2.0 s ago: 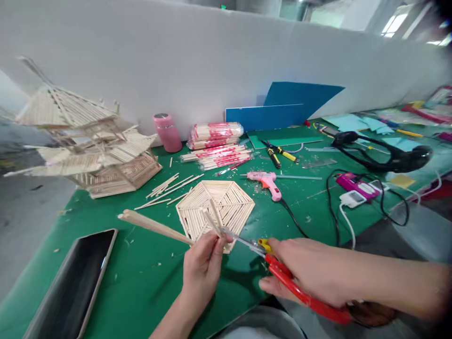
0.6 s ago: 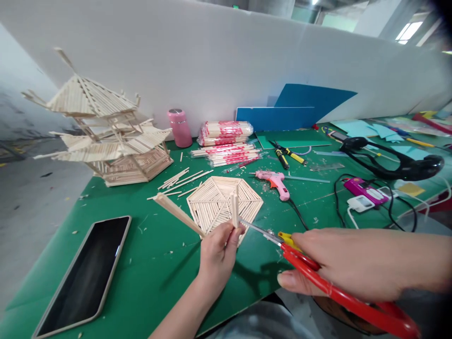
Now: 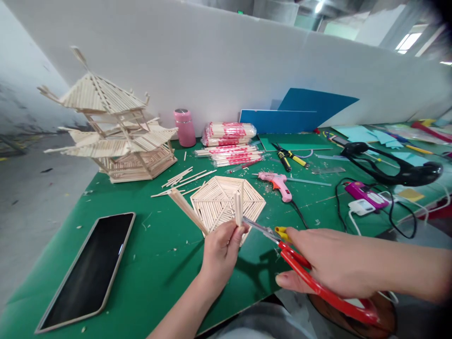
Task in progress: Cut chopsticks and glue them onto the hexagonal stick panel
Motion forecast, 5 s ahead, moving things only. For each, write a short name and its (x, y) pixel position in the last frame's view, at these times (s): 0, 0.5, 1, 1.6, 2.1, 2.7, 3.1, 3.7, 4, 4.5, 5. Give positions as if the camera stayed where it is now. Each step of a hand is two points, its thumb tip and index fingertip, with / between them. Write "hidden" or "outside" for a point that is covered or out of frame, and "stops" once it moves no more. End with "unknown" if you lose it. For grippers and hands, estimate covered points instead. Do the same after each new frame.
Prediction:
red and yellow handled scissors: (284, 245) (284, 243) (285, 239) (281, 238) (283, 235) (276, 235) (277, 203) (291, 237) (285, 239) (282, 240) (280, 242)
short bundle of chopsticks: (239, 209) (238, 209) (238, 209) (237, 210) (240, 212) (249, 222) (244, 217) (238, 218) (243, 218) (244, 222) (251, 220)
left hand: (242, 229)/(249, 231) (243, 228)/(250, 229) (244, 228)/(250, 229) (243, 229)/(250, 229) (245, 230)/(251, 232) (247, 233)/(253, 236) (246, 233)/(253, 235) (244, 233)/(250, 229) (244, 233)/(252, 232) (243, 233)/(246, 247) (243, 234)/(248, 247)
right hand: (284, 277)/(302, 262) (291, 256)/(299, 255) (294, 252)/(299, 247) (280, 252)/(293, 245) (287, 245)/(293, 239) (283, 240)/(290, 239) (276, 211)/(287, 212) (295, 248)/(292, 232) (288, 251)/(287, 231) (287, 260)/(288, 234) (284, 266)/(289, 242)

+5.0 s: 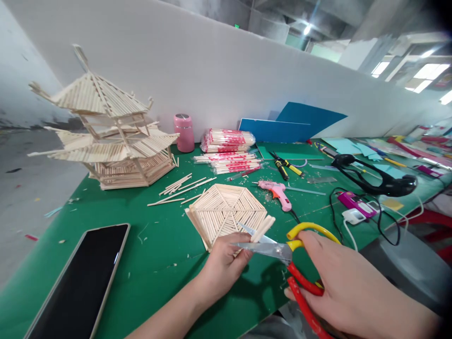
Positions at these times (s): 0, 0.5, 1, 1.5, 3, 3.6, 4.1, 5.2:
red and yellow handled scissors: (290, 254) (291, 252) (290, 250) (287, 247) (280, 240) (277, 237) (281, 236) (295, 229)
short bundle of chopsticks: (261, 232) (262, 229) (262, 229) (259, 225) (257, 220) (252, 219) stops
left hand: (253, 247)/(258, 261) (254, 244)/(257, 262) (253, 243)/(257, 259) (249, 242)/(256, 254) (252, 240)/(260, 248) (250, 239)/(258, 247) (251, 237)/(258, 247) (253, 238)/(260, 243)
right hand: (297, 280)/(298, 255) (309, 277)/(300, 257) (297, 271)/(299, 256) (300, 270)/(297, 253) (292, 262)/(291, 242) (290, 256)/(286, 236) (291, 251)/(291, 237) (292, 244)/(289, 224)

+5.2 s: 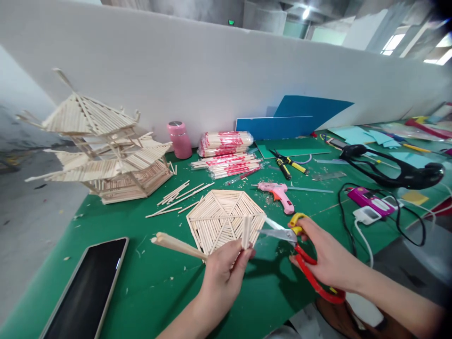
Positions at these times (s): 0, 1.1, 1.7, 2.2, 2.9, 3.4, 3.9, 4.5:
red and yellow handled scissors: (295, 237) (284, 249) (280, 245) (279, 244) (279, 246) (281, 245) (280, 246) (276, 242)
short bundle of chopsticks: (246, 233) (246, 234) (248, 231) (250, 232) (254, 240) (254, 237) (253, 237) (243, 228)
left hand: (247, 252)/(254, 257) (246, 255)/(255, 255) (247, 251)/(256, 260) (248, 251)/(256, 261) (245, 255)/(253, 267) (245, 253)/(251, 265) (245, 255)/(252, 267) (246, 249)/(254, 257)
right hand: (293, 255)/(289, 232) (287, 268)/(284, 230) (283, 267)/(279, 236) (281, 264)/(283, 241) (283, 267)/(278, 229) (283, 265)/(281, 235) (283, 267)/(282, 238) (286, 257)/(286, 241)

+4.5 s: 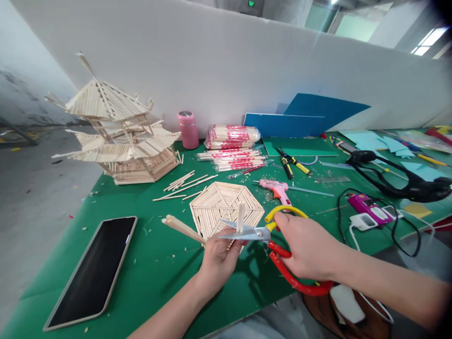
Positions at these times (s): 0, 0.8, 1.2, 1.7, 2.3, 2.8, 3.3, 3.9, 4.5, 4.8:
short bundle of chopsticks: (241, 219) (245, 223) (249, 224) (246, 224) (244, 223) (248, 224) (246, 223) (245, 226) (246, 224) (243, 222)
right hand: (277, 250)/(279, 235) (279, 250)/(279, 235) (277, 247)/(277, 233) (279, 247)/(279, 234) (279, 245)/(279, 231) (280, 245)/(278, 230) stops

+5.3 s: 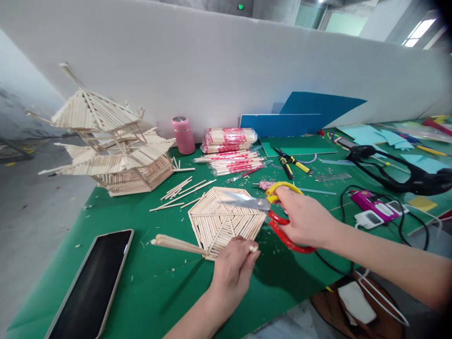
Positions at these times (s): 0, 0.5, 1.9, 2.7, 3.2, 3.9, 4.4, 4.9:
red and yellow handled scissors: (270, 206) (275, 213) (289, 215) stops
short bundle of chopsticks: (253, 249) (245, 247) (244, 254) (244, 254) (242, 254) (243, 258) stops
left hand: (255, 253)/(264, 258) (248, 252)/(252, 257) (247, 266)/(254, 263) (239, 267)/(245, 259) (243, 263)/(251, 262) stops
right hand: (273, 220)/(272, 206) (281, 228)/(283, 210) (249, 273)/(239, 249) (250, 258)/(240, 258) (250, 260)/(240, 261) (231, 206)/(225, 205) (201, 186)/(200, 182) (193, 189)/(190, 184)

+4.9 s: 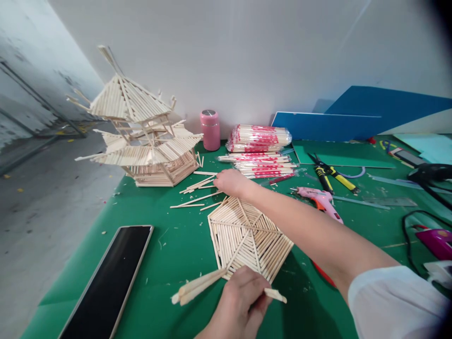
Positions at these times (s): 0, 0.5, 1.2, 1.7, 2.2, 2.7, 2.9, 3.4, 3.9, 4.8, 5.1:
short bundle of chopsticks: (275, 295) (272, 286) (268, 282) (267, 274) (267, 275) (266, 278) (269, 282) (270, 282) (274, 284) (272, 275) (265, 259)
single cut chopstick piece: (215, 183) (278, 199) (291, 285) (280, 281) (277, 285) (289, 291) (330, 227) (221, 194) stops
left hand: (267, 296)/(277, 299) (271, 293)/(277, 298) (275, 296)/(279, 290) (274, 294)/(275, 290) (271, 294)/(276, 288) (271, 292)/(275, 293) (269, 295)/(274, 302) (266, 293)/(269, 307) (270, 296)/(278, 299) (267, 291)/(271, 299) (263, 276)/(269, 275)
right hand: (215, 189)/(213, 182) (272, 212)/(270, 212) (294, 293)/(282, 289) (285, 295)/(274, 289) (280, 295)/(268, 289) (295, 289)/(284, 284) (313, 238)/(305, 229) (228, 192)/(224, 187) (276, 316)/(264, 286) (271, 296)/(263, 261) (265, 280)/(261, 255)

